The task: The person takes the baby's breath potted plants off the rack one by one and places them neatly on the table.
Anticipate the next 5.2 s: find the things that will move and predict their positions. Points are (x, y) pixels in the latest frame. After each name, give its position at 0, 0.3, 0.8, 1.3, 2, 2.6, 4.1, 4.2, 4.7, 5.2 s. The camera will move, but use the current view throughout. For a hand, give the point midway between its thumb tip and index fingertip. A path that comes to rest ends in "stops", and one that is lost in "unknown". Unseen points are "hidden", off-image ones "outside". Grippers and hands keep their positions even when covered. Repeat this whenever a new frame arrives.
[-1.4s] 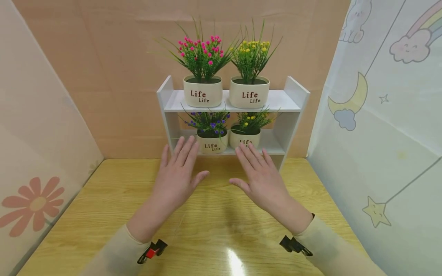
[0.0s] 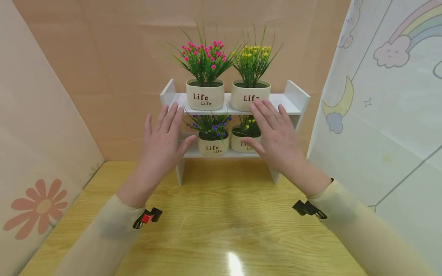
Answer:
right hand: (250, 123) (255, 113) (260, 103) (262, 98) (268, 92) (270, 86) (262, 84) stops

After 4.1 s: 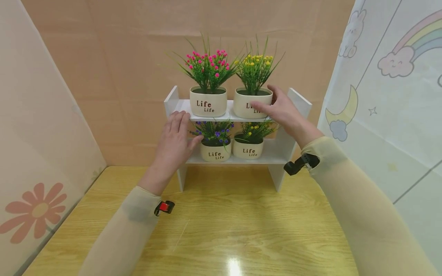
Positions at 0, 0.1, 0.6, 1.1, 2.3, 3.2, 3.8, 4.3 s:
yellow baby's breath plant in cream pot: (253, 92) (254, 92) (254, 92) (254, 92) (266, 97) (269, 119) (270, 140) (269, 155)
right hand: (264, 91) (264, 91) (262, 92) (263, 93) (273, 100) (278, 123) (280, 145) (279, 160)

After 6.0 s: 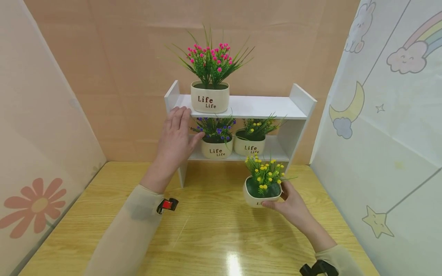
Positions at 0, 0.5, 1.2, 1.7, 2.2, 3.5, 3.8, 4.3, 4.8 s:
yellow baby's breath plant in cream pot: (264, 186) (265, 191) (267, 195) (267, 197) (267, 199) stops
right hand: (273, 189) (274, 194) (277, 197) (278, 201) (277, 202) (279, 203) (284, 196) (290, 179) (285, 150)

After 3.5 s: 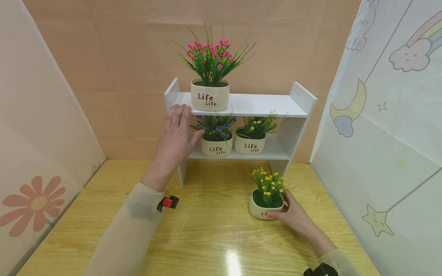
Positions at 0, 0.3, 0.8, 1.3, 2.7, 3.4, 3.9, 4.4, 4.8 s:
right hand: (279, 202) (284, 195) (291, 178) (285, 149) (240, 92) (230, 86) (226, 84) (224, 84) (221, 84)

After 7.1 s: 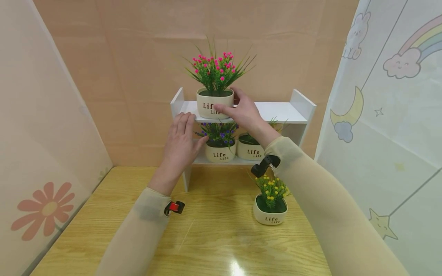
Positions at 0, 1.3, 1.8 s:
pink baby's breath plant in cream pot: (215, 92) (227, 91) (235, 99)
right hand: (225, 94) (235, 94) (245, 103)

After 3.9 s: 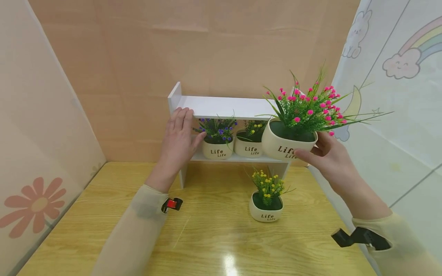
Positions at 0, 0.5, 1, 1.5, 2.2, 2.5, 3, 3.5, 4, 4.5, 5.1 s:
pink baby's breath plant in cream pot: (292, 130) (305, 139) (313, 147) (318, 155) (320, 169) (318, 177) (315, 189) (313, 195) (311, 200) (309, 201) (306, 201)
right hand: (303, 139) (318, 148) (326, 154) (330, 160) (333, 175) (332, 183) (332, 194) (329, 201) (325, 205) stops

